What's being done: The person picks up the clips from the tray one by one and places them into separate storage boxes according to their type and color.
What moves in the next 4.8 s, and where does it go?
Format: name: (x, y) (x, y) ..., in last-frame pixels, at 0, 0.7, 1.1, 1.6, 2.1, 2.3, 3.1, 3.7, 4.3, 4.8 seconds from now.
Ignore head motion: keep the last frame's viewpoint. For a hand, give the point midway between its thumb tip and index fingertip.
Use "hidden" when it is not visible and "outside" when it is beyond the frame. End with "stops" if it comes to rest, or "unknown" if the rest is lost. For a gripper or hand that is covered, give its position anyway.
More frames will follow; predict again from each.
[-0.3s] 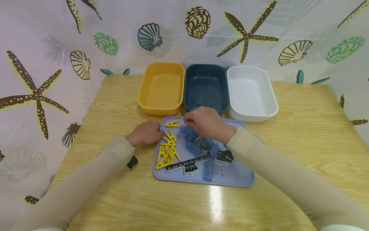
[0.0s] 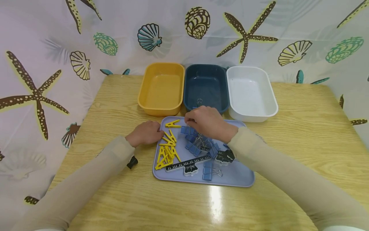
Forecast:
blue binder clip: (187, 130) (192, 129) (193, 125) (194, 121) (197, 117) (197, 115) (200, 110) (200, 108) (200, 104) (201, 100)
right hand: (187, 123) (191, 122) (193, 119) (195, 115) (197, 110) (198, 109) (200, 102) (202, 100) (202, 97) (203, 93)

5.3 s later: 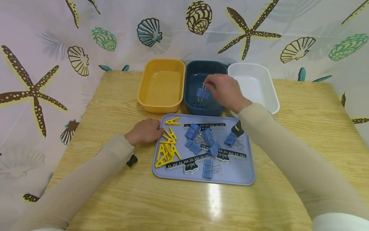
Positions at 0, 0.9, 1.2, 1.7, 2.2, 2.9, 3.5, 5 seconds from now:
blue binder clip: (203, 93) (203, 91) (203, 91) (201, 92) (200, 93) (198, 98) (197, 100) (198, 101)
right hand: (206, 86) (205, 85) (205, 84) (203, 85) (201, 86) (199, 91) stops

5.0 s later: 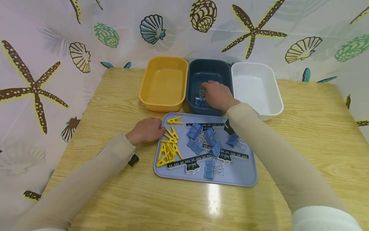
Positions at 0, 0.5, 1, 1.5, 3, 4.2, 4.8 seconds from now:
right hand: (203, 92) (203, 91) (203, 92) (204, 95) (216, 104) (228, 114) (236, 122)

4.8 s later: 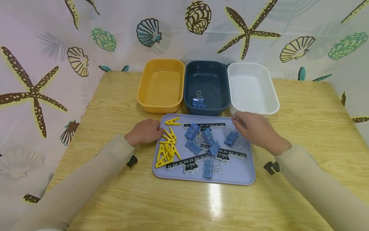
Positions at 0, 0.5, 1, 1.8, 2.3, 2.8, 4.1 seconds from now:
blue binder clip: (231, 139) (231, 139) (231, 139) (228, 140) (230, 140) (231, 139) (231, 129)
right hand: (232, 121) (238, 132) (239, 141) (236, 136) (235, 135) (233, 134) (231, 125)

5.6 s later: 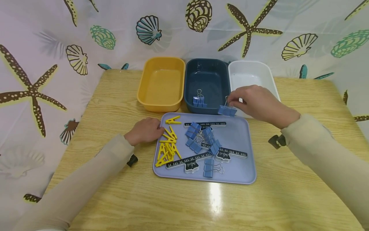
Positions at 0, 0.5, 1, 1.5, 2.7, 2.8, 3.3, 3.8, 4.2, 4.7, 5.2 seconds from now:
blue binder clip: (227, 111) (225, 108) (224, 105) (222, 103) (217, 100) (217, 100) (218, 101) (217, 103) (217, 104) stops
right hand: (229, 106) (226, 102) (225, 99) (223, 96) (219, 93) (219, 93) (219, 95) (218, 97) stops

